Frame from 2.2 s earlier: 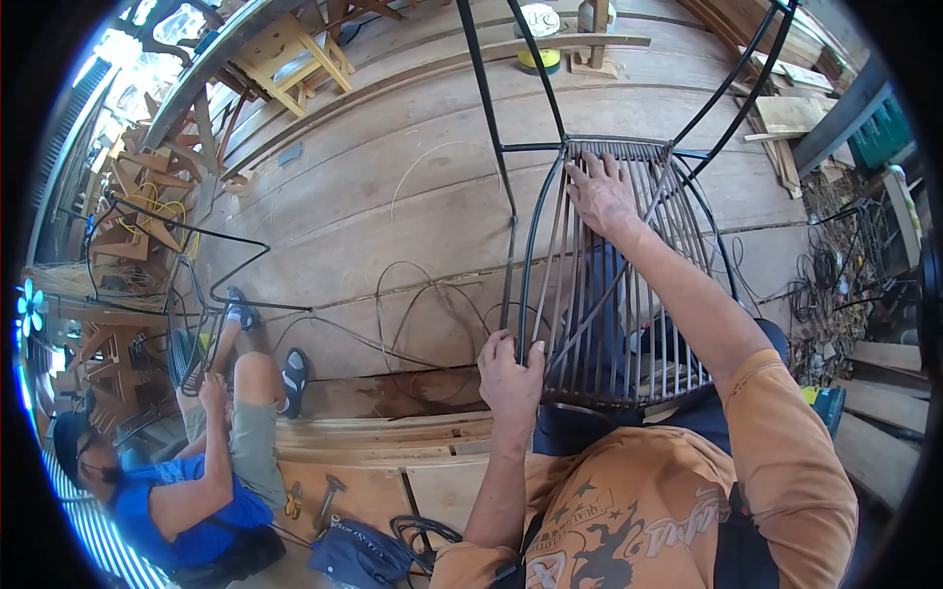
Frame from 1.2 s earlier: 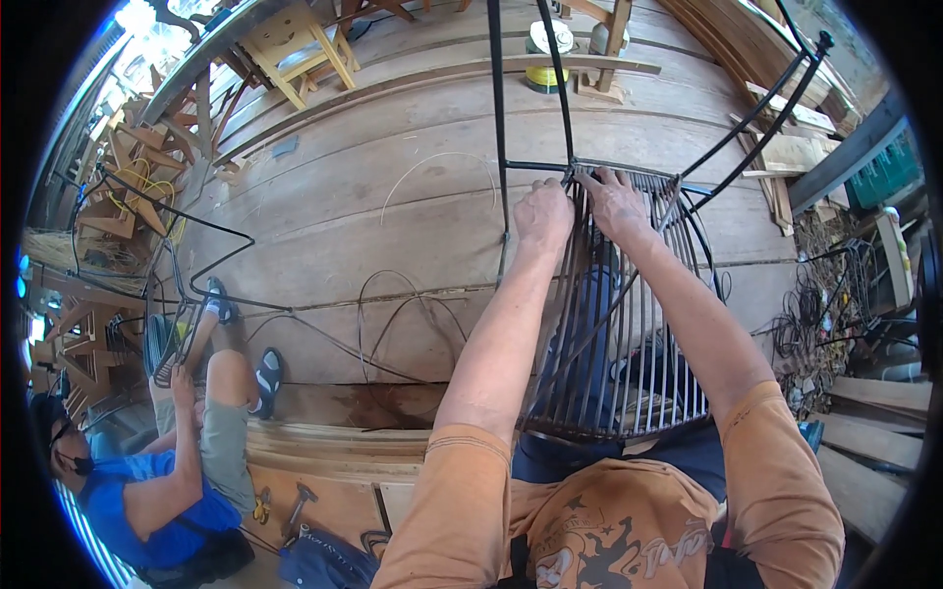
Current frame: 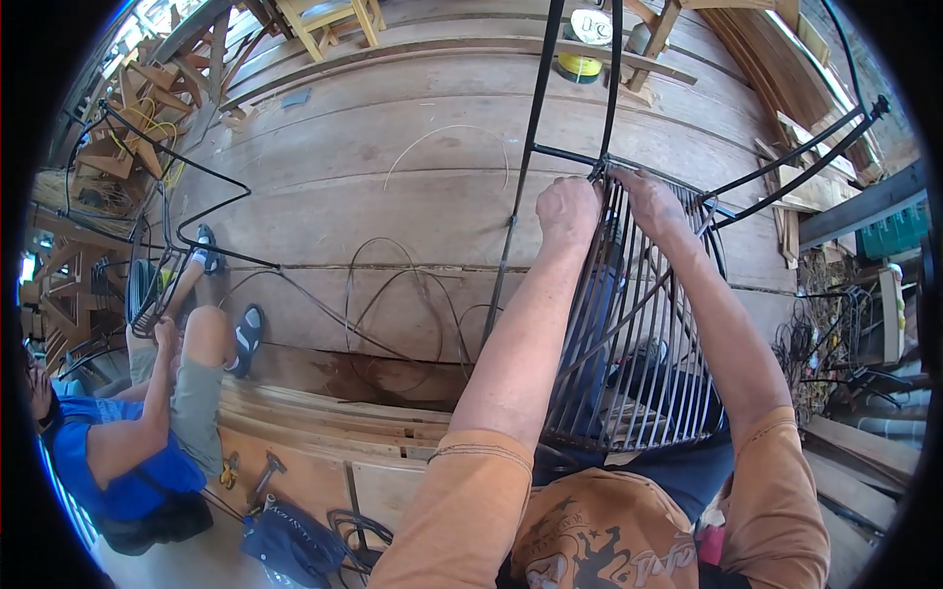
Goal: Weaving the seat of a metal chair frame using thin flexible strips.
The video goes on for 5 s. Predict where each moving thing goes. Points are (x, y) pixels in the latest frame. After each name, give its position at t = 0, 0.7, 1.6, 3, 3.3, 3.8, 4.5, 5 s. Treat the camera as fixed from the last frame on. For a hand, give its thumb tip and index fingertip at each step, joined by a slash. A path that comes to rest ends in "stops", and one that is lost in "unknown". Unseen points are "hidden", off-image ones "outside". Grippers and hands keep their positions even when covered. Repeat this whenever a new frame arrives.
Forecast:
long thin brown weaving strip: (626, 317) (643, 291) (645, 305) (617, 331) (613, 329) (610, 308) (639, 384) (610, 269)
left hand: (598, 186)/(578, 197) (599, 182)/(583, 192) (595, 183)/(580, 196) (597, 182)/(581, 192) (598, 184)/(583, 194) (595, 181)/(579, 190) (529, 367)/(506, 335) (466, 345)/(495, 331)
right hand: (637, 191)/(614, 170) (615, 167)/(624, 154) (609, 170)/(619, 165) (605, 218)/(617, 188) (605, 203)/(616, 173) (608, 197)/(622, 165) (728, 320)/(731, 302) (729, 321)/(706, 326)

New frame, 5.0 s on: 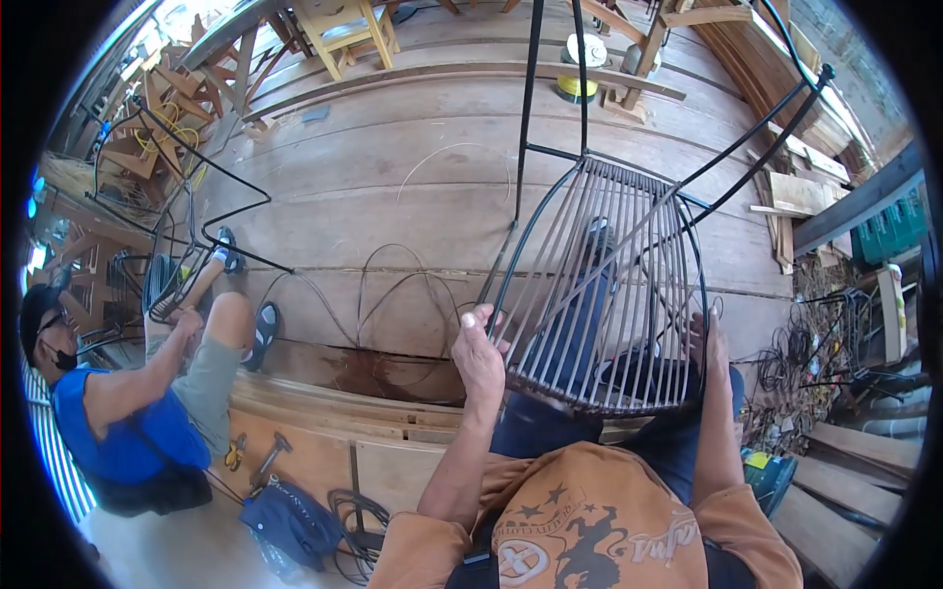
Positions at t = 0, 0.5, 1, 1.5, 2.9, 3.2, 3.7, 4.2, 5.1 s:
black metal chair frame with woven strips: (607, 262) (603, 255) (597, 263) (621, 267) (618, 271) (594, 291) (605, 276) (635, 248) (629, 256)
left hand: (464, 310)/(490, 306) (548, 201)/(525, 204) (566, 204)/(549, 205) (572, 176)/(566, 172) (514, 291)/(504, 263) (509, 312)/(488, 298) (492, 314)/(472, 295) (440, 416)/(434, 416) (443, 417)/(440, 422)
right hand: (713, 309)/(692, 316) (681, 291)/(693, 270) (598, 195)/(589, 178) (589, 169)/(610, 160) (537, 384)/(533, 355) (574, 393)/(569, 375) (731, 324)/(717, 323) (714, 332)/(719, 315) (697, 350)/(702, 341)

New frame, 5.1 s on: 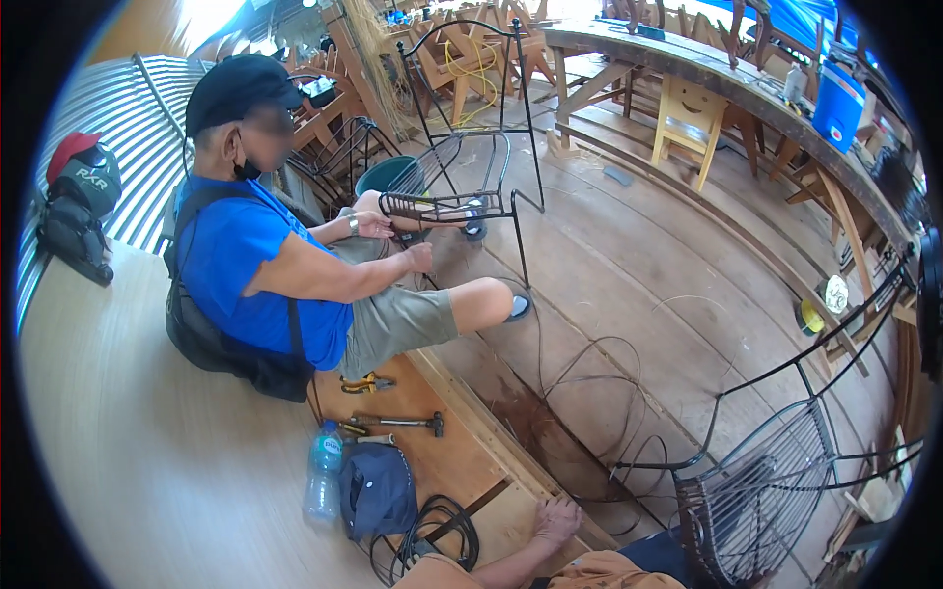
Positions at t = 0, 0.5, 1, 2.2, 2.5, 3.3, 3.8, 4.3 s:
black metal chair frame with woven strips: (763, 479) (757, 472) (756, 470) (766, 467) (775, 486) (768, 474) (770, 465) (770, 457)
left hand: (580, 508)/(571, 509) (574, 502)/(564, 504) (571, 497)/(561, 498) (621, 481)/(619, 472) (681, 502)/(685, 481) (685, 491)/(681, 490) (768, 490)/(783, 461) (797, 493)/(804, 468)
right hand: (750, 574)/(756, 570) (755, 559)/(754, 558) (773, 559)/(761, 556) (770, 566)/(756, 560) (769, 572)/(754, 568) (766, 555)/(751, 553) (765, 558)/(754, 552) (769, 553)/(762, 545)

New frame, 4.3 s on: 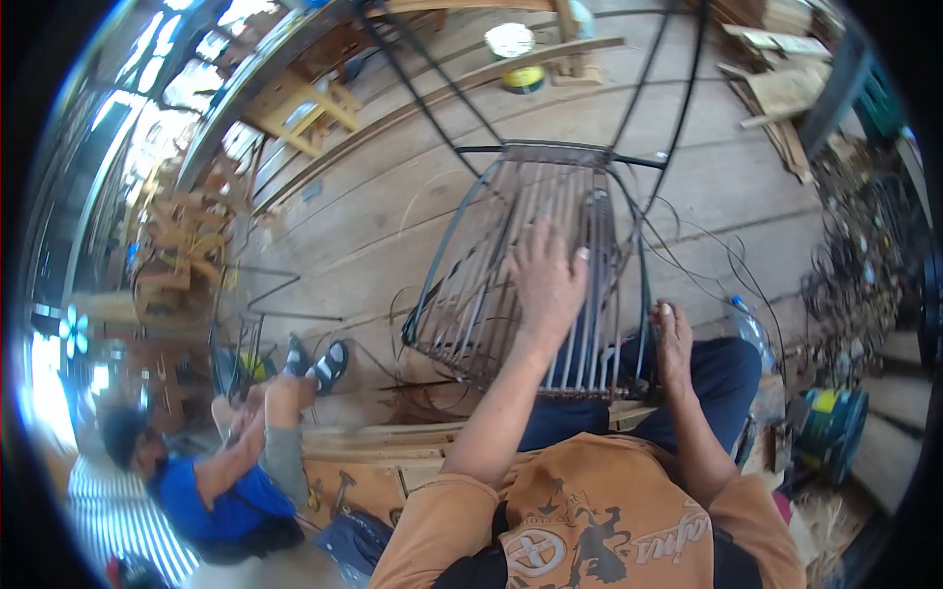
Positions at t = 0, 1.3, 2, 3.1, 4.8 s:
black metal chair frame with woven strips: (538, 250) (603, 251) (564, 254) (543, 246) (546, 257)
long thin brown weaving strip: (515, 262) (515, 262) (515, 262) (650, 251) (709, 319)
left hand: (580, 256)/(558, 229) (240, 313)/(229, 294) (460, 278)/(455, 262) (645, 401)/(639, 393) unknown
right hand: (666, 307)/(656, 304) (723, 297)/(706, 300) (699, 316)/(678, 316) (650, 203)/(652, 206) (688, 342)/(688, 334)

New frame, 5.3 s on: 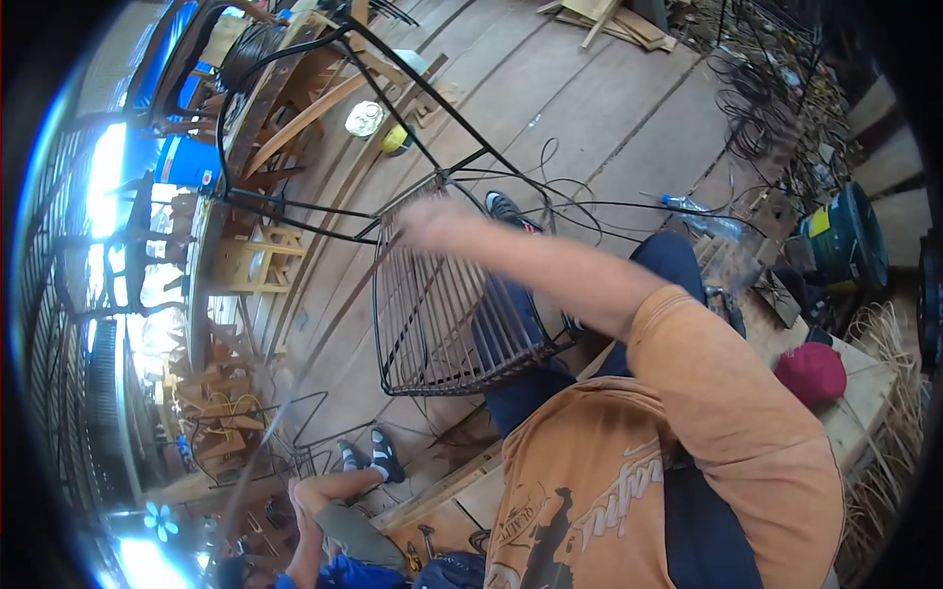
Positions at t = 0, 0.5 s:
long thin brown weaving strip: (346, 302) (613, 229)
left hand: (262, 573)/(264, 565) (512, 160)/(525, 173)
right hand: (401, 235)/(393, 220) (754, 115)/(747, 116)

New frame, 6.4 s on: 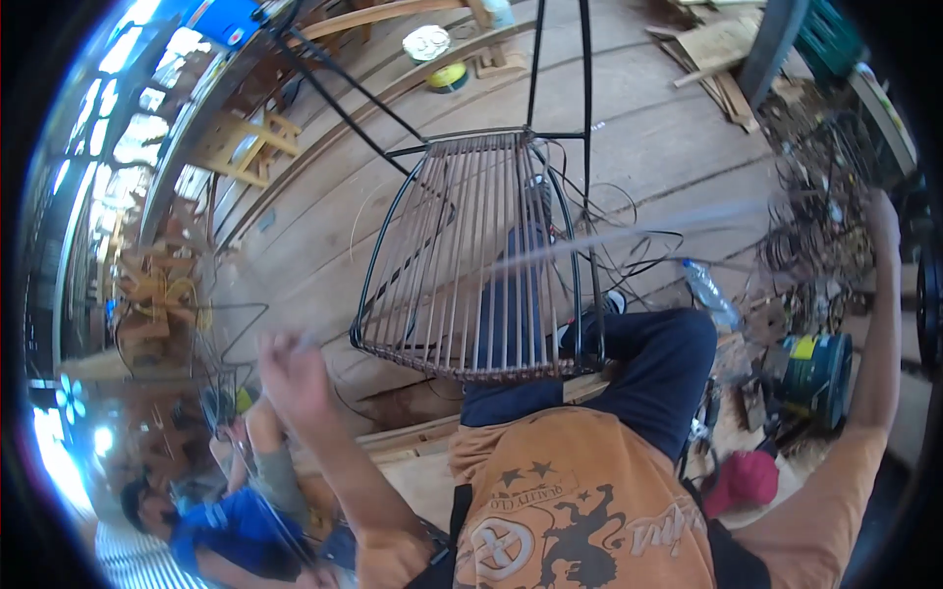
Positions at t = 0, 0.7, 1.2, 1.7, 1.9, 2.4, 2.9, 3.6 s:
long thin brown weaving strip: (619, 236) (551, 213) (543, 222) (532, 202) (571, 207) (621, 220) (611, 234) (580, 200)
left hand: (269, 336)/(266, 330) (528, 274)/(519, 272) (535, 273)/(517, 278) (520, 270)/(513, 280) (518, 269)/(513, 281) (517, 264)/(513, 276) (518, 268)/(513, 278) (518, 274)/(510, 279)
right hand: (842, 164)/(840, 145) (550, 216)/(544, 210) (548, 219)/(543, 227) (525, 197)/(532, 213) (584, 229)/(593, 241) (742, 271)/(749, 283) (740, 284)/(747, 281) (532, 233)/(542, 237)

